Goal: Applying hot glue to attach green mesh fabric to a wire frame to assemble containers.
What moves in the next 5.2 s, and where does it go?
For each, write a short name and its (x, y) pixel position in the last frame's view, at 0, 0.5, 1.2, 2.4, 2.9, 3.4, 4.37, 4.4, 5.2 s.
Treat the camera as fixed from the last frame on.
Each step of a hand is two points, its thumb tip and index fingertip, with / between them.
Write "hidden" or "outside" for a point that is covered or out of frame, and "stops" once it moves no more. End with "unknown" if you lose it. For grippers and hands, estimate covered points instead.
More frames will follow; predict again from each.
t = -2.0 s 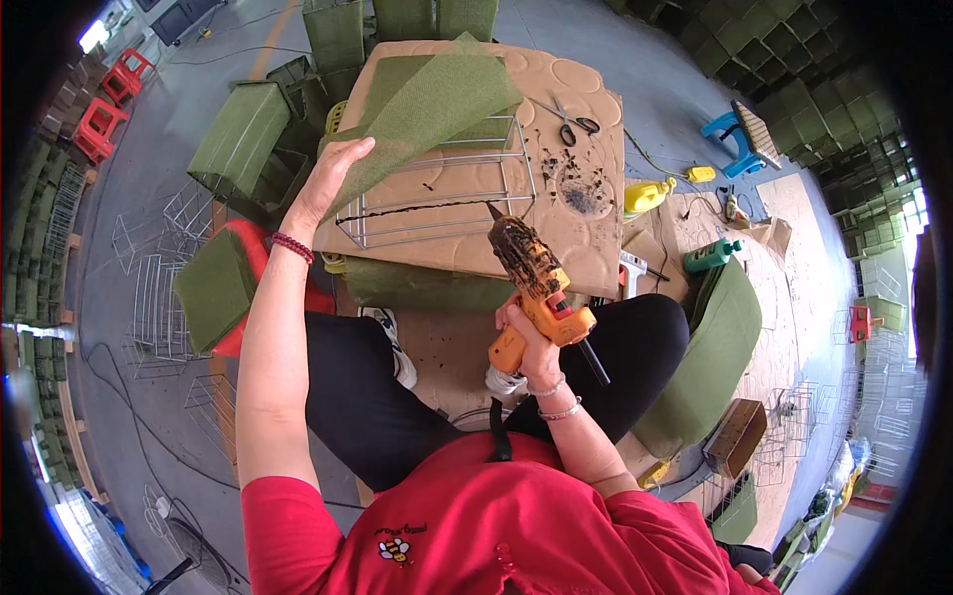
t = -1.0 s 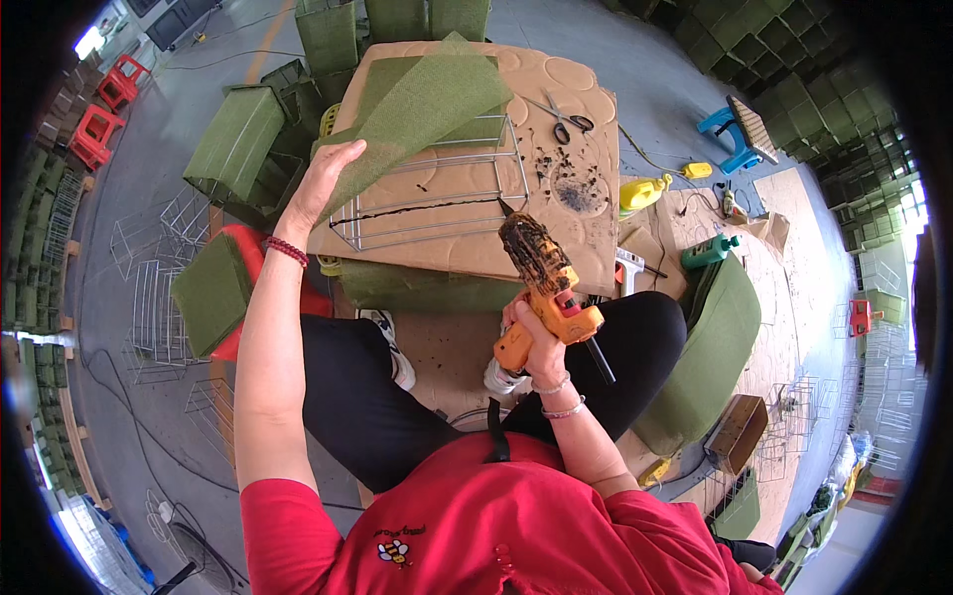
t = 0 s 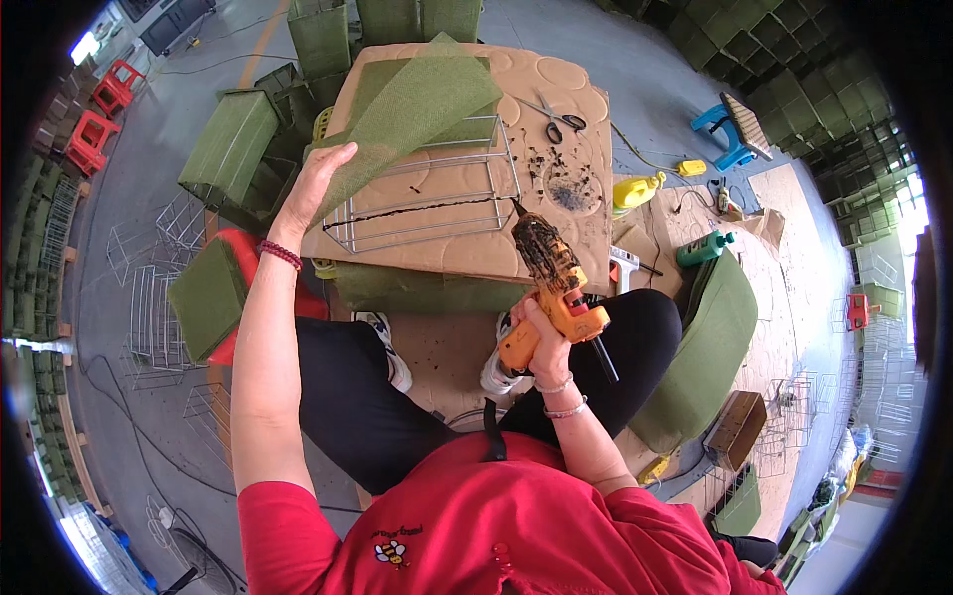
orange hot glue gun: (558, 289) (564, 289) (564, 290) (556, 288) (555, 288) (549, 287) (536, 289) (541, 288) (587, 269)
right hand: (526, 304)/(531, 298) (531, 303)/(537, 297) (531, 303)/(536, 297) (522, 304)/(524, 298) (520, 304)/(525, 295) (513, 304)/(518, 296) (505, 308)/(508, 301) (509, 308)/(512, 301) (561, 272)/(567, 265)

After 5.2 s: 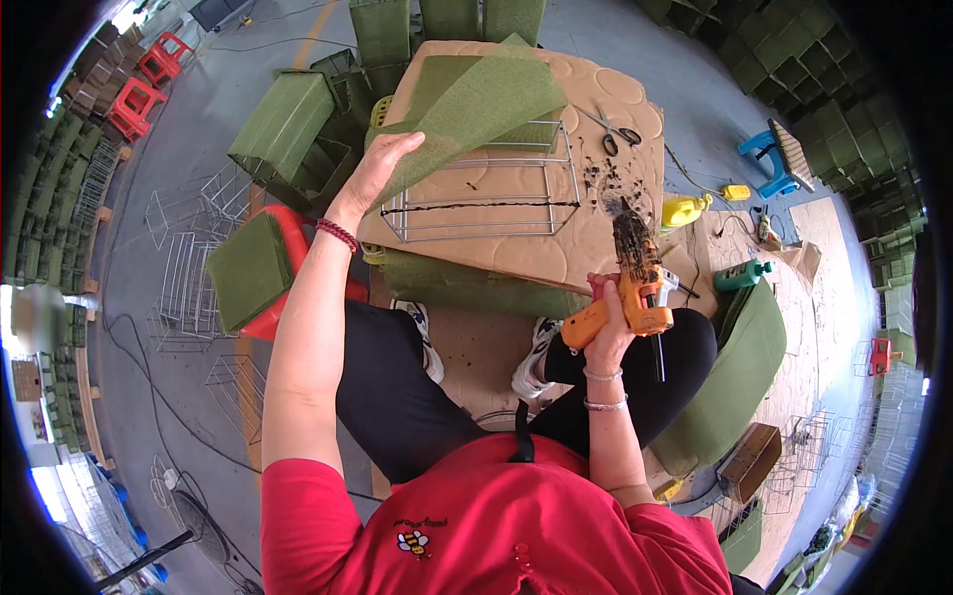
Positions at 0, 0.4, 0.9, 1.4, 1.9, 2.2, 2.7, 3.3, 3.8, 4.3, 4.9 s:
orange hot glue gun: (634, 283) (517, 296) (458, 271) (460, 275) (558, 287) (649, 239) (622, 244) (615, 252) stops
green mesh fabric sheet: (475, 106) (475, 109) (473, 111) (476, 114) (472, 115) (479, 106) (482, 108) (487, 120) (491, 150) (488, 157) (481, 160)
left hand: (418, 136)/(434, 150) (424, 134)/(438, 146) (429, 139)/(442, 148) (430, 137)/(442, 145) (423, 136)/(437, 151) (422, 137)/(435, 154) (421, 144)/(434, 159) (438, 169)/(451, 164) (438, 164)/(458, 162) (441, 171)/(457, 159) (446, 167)/(460, 159)
right hand: (608, 283)/(613, 277) (499, 325)/(501, 316) (443, 307)/(446, 298) (440, 312)/(446, 303) (534, 313)/(531, 295) (640, 225)/(631, 220) (629, 247)/(612, 257) (578, 115)/(581, 149) (578, 162)/(581, 172) (580, 175)/(582, 185) (581, 180)/(581, 186)

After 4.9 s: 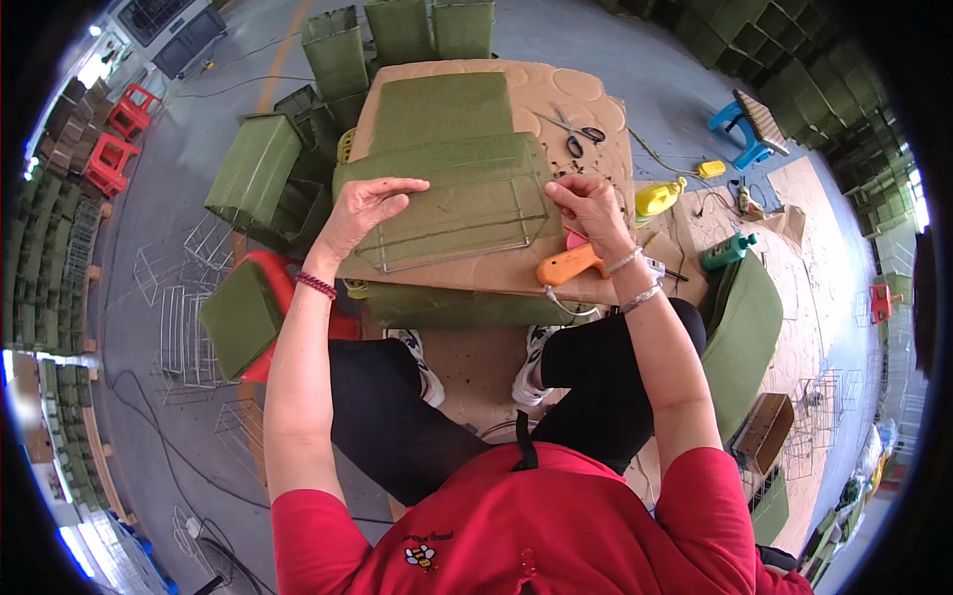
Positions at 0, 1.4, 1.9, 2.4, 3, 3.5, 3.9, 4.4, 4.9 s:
left hand: (409, 200)/(423, 188) (415, 215)/(421, 189) (417, 215)/(423, 189) (400, 188)/(418, 187) (316, 155)/(376, 153) (348, 193)/(340, 178) (353, 191)/(349, 179) stops
right hand: (546, 188)/(547, 194) (541, 187)/(542, 194) (554, 183)/(552, 191) (423, 300)/(411, 257) (559, 208)/(563, 217) (556, 211)/(559, 219) (556, 194)/(557, 204) (554, 207)/(558, 217) (554, 207)/(556, 216)

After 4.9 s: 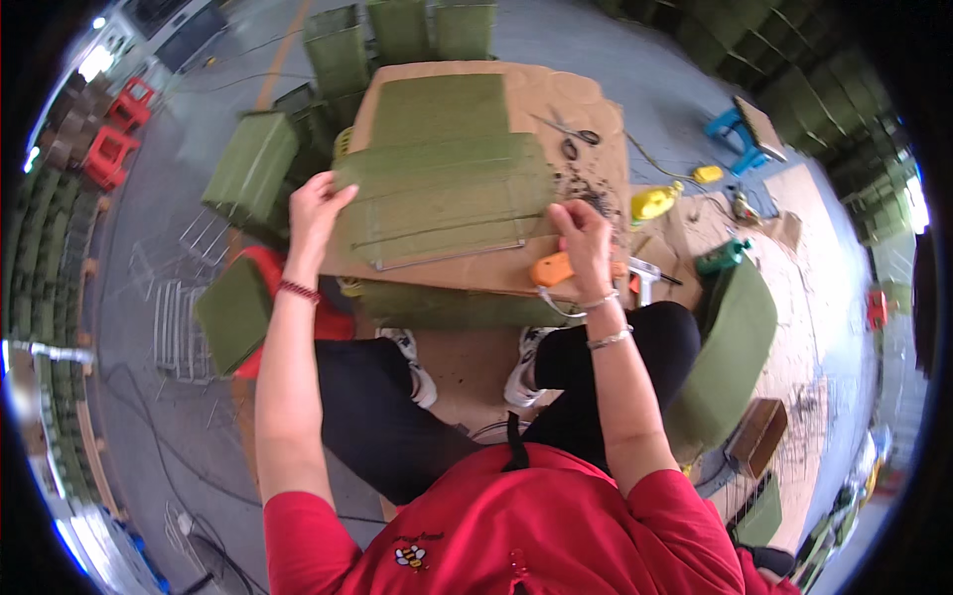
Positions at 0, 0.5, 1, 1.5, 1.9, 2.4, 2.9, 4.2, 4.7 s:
left hand: (356, 188)/(351, 174) (357, 190)/(351, 177) (348, 229)/(342, 198) (345, 240)/(341, 202) (348, 240)/(338, 200) (389, 219)/(373, 154) (404, 245)/(413, 189) (445, 234)/(438, 173) (452, 235)/(439, 174)
right hand: (553, 208)/(555, 217) (558, 207)/(559, 216) (557, 207)/(557, 216) (596, 216)/(590, 216) (456, 267)/(476, 194) (446, 260)/(466, 184) (453, 256)/(471, 178) (466, 249)/(487, 166) (453, 265)/(464, 178)

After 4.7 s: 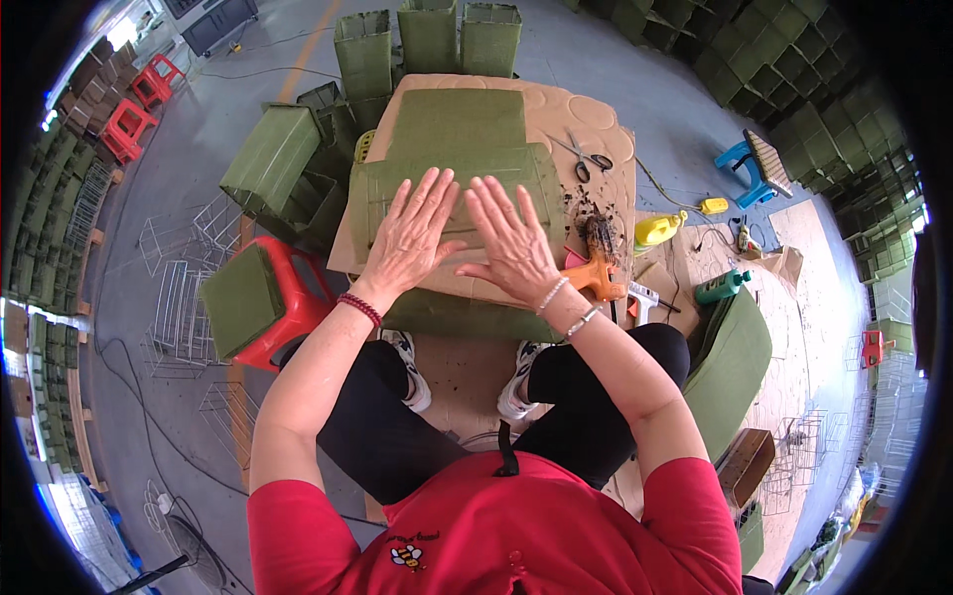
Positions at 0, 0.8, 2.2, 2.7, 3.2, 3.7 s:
green mesh fabric sheet: (457, 192) (457, 187) (462, 181) (439, 179) (435, 193) (442, 190)
metal wire frame: (457, 217) (457, 217) (457, 217) (448, 189) (448, 191) (454, 185)
left hand: (461, 243)/(453, 184) (443, 239)/(431, 180) (396, 175)/(385, 157) (361, 186)/(353, 172) (359, 161)/(349, 149) (387, 139)/(366, 128)
right hand: (460, 272)/(477, 190) (472, 253)/(495, 179) (470, 282)/(474, 272) (462, 224)/(457, 214) (553, 251)/(543, 254) (427, 269)/(444, 262)

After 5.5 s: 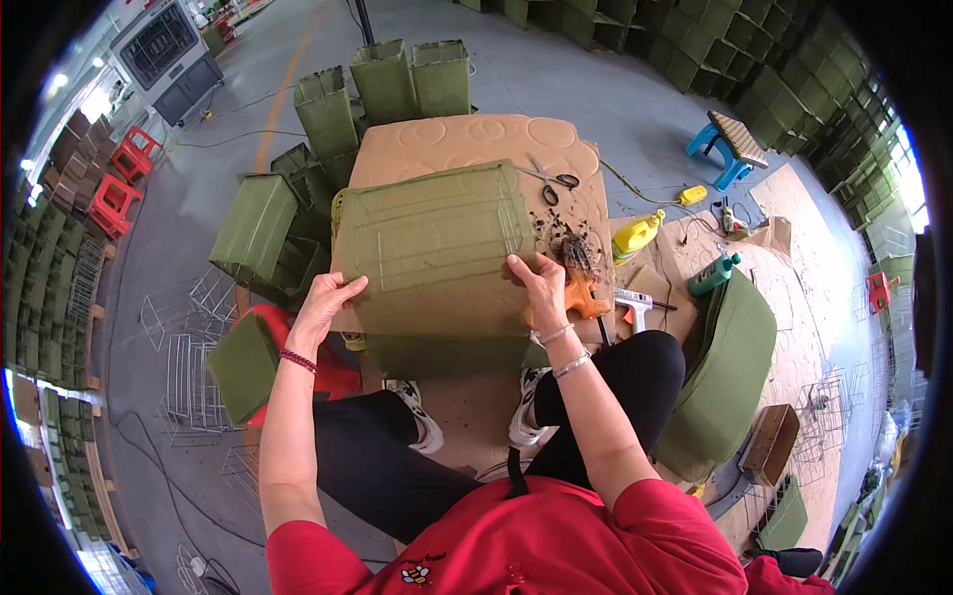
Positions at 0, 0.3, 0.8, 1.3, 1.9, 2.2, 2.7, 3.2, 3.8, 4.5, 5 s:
left hand: (365, 277)/(365, 287) (366, 278)/(364, 291) (372, 280)/(367, 297) (370, 279)/(363, 296) (371, 280)/(360, 297) (367, 284)/(354, 301) (371, 283)/(365, 295) (370, 285)/(347, 300) (373, 286)/(369, 290) (373, 276)/(352, 274) (376, 275)/(358, 273)

